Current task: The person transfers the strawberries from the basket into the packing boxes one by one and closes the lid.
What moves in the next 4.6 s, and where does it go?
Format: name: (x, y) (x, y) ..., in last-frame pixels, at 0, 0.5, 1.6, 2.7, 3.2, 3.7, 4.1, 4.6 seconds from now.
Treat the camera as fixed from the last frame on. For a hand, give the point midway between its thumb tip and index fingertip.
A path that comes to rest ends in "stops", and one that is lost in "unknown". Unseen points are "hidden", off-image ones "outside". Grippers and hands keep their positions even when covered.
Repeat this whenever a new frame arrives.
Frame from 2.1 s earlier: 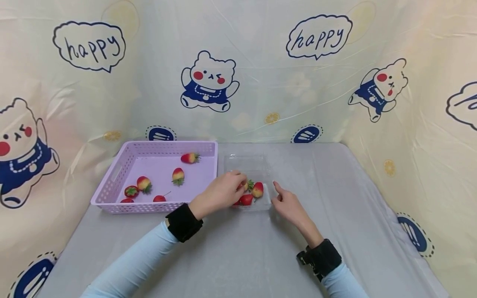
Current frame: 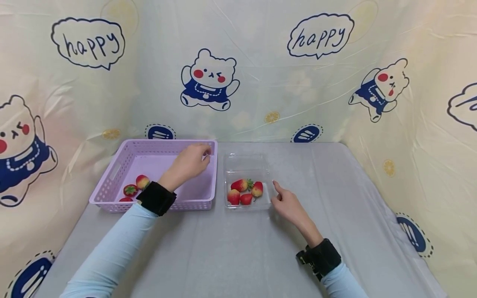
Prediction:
left hand: (203, 155) (196, 151) (187, 152) (184, 153) (185, 150) (186, 154) (185, 159) (186, 160)

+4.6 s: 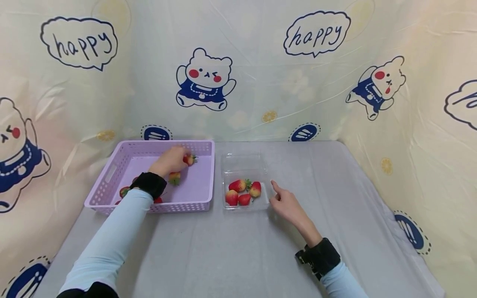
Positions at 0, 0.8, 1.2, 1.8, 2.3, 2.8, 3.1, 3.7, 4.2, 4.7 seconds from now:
red strawberry with green leaves: (189, 159) (189, 163) (189, 163) (189, 162) (189, 160) (192, 159) (193, 159) (194, 159) (197, 160) (202, 164)
left hand: (182, 161) (182, 165) (182, 165) (182, 163) (182, 161) (186, 161) (187, 160) (189, 160) (192, 162) (197, 164)

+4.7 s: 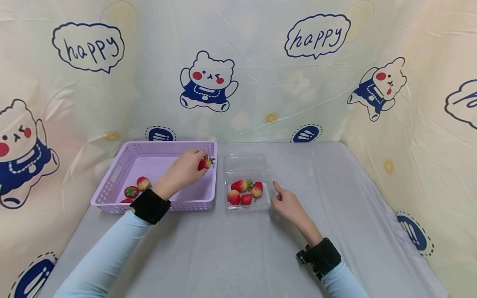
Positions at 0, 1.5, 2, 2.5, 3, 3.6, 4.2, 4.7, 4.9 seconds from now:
red strawberry with green leaves: (205, 164) (227, 178) (235, 185) (241, 188) (245, 190) (249, 191) (248, 197) stops
small red strawberry: (247, 199) (247, 199) (247, 199) (247, 199) (247, 199) (252, 200) (259, 200) stops
left hand: (200, 164) (222, 182) (230, 187) (236, 191) (239, 193) (244, 193) (242, 197) stops

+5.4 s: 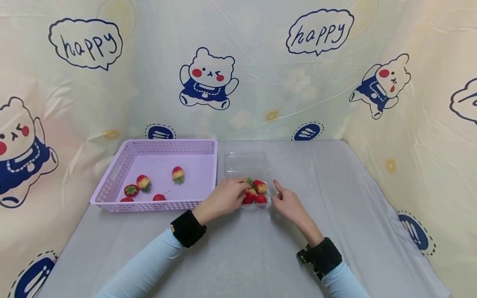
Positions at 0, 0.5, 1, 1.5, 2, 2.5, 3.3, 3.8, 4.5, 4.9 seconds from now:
left hand: (242, 194) (233, 187) (225, 182) (216, 175) (204, 169) (196, 159) (186, 152) (181, 156) (177, 167) (175, 170)

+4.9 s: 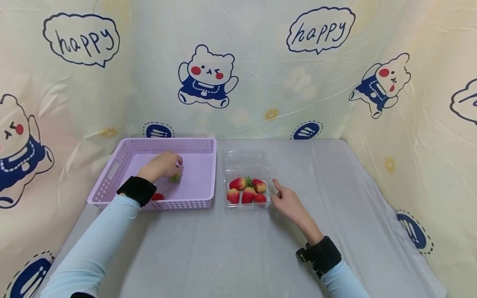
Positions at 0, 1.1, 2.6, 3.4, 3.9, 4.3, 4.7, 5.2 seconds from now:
red and yellow strawberry: (177, 174) (183, 170) (186, 165) (191, 162) (194, 163) (196, 163) (199, 164) (204, 166)
left hand: (174, 169) (176, 172) (178, 169) (185, 166) (187, 164) (190, 164) (192, 165) (198, 166)

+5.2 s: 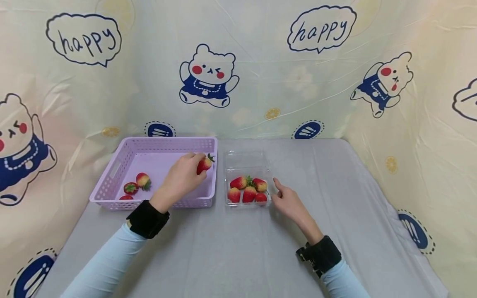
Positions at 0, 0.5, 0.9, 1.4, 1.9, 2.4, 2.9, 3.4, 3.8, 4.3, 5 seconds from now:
red and yellow strawberry: (204, 165) (211, 167) (216, 170) (223, 175) (235, 186) (241, 193) (244, 193) (245, 195) stops
left hand: (199, 165) (206, 169) (210, 172) (218, 178) (229, 188) (235, 194) (237, 196) (239, 198) (240, 198) (237, 206) (236, 206)

